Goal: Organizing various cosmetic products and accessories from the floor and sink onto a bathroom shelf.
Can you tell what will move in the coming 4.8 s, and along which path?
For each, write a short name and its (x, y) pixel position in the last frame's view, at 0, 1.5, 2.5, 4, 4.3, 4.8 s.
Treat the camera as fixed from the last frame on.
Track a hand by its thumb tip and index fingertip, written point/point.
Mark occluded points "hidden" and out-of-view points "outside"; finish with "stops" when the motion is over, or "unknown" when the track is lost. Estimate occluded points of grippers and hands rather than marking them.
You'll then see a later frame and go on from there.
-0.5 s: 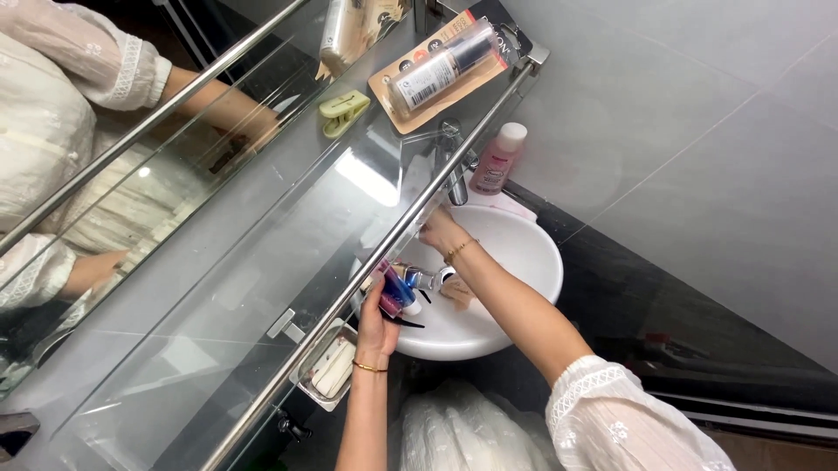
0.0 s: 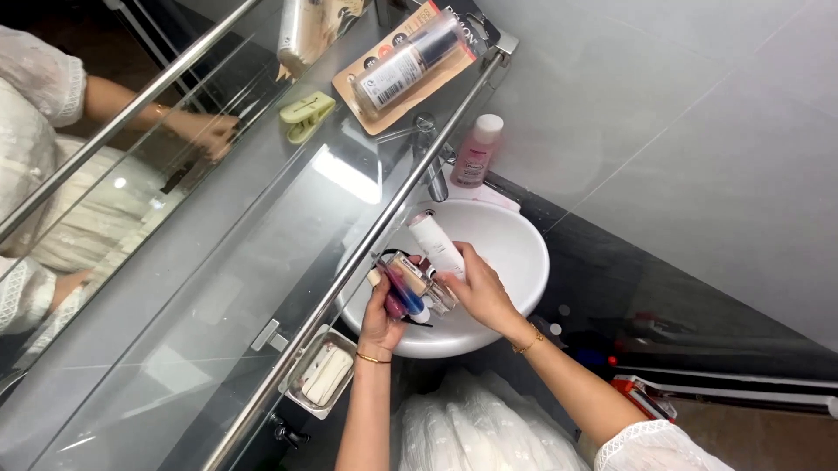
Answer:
bunch of cosmetics with black headband: (406, 285) (434, 275) (534, 330) hidden outside outside
white cosmetic tube: (437, 246) (442, 281) (545, 341) hidden outside outside
pink bottle with white cap: (477, 150) (527, 204) (661, 339) outside outside outside
left hand: (390, 270)/(405, 267) (406, 268)/(411, 268) (537, 330)/(540, 326) unknown
right hand: (437, 276)/(446, 246) (524, 208)/(548, 185) (686, 350)/(702, 326) outside outside outside

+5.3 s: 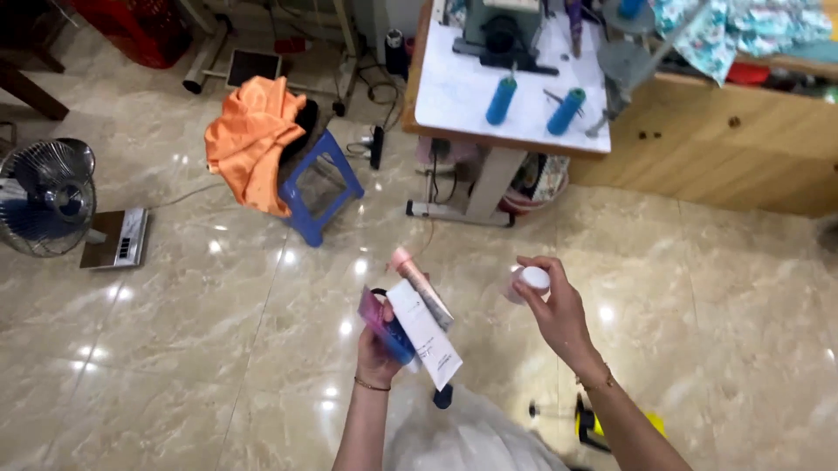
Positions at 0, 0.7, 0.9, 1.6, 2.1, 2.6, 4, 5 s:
bunch of cosmetics with black headband: (403, 324) (375, 134) (375, 109) (407, 76) (394, 61) (441, 51) (454, 81) (451, 69)
white cosmetic tube: (424, 334) (395, 155) (394, 133) (422, 99) (402, 88) (444, 80) (459, 89) (459, 89)
pink bottle with white cap: (526, 284) (443, 111) (437, 97) (455, 53) (466, 69) (480, 52) (488, 55) (488, 55)
left hand: (369, 305)/(386, 311) (367, 129)/(381, 139) (372, 111)/(379, 117) (405, 78)/(415, 83) (392, 59)/(394, 70) (452, 52)/(453, 69) (459, 78)/(450, 89) (427, 32)/(429, 25)
right hand: (514, 283)/(528, 265) (432, 90)/(447, 75) (427, 67)/(434, 60) (447, 24)/(453, 20) (458, 35)/(472, 28) (474, 19)/(489, 15) (421, 64)/(435, 52) (421, 57)/(422, 56)

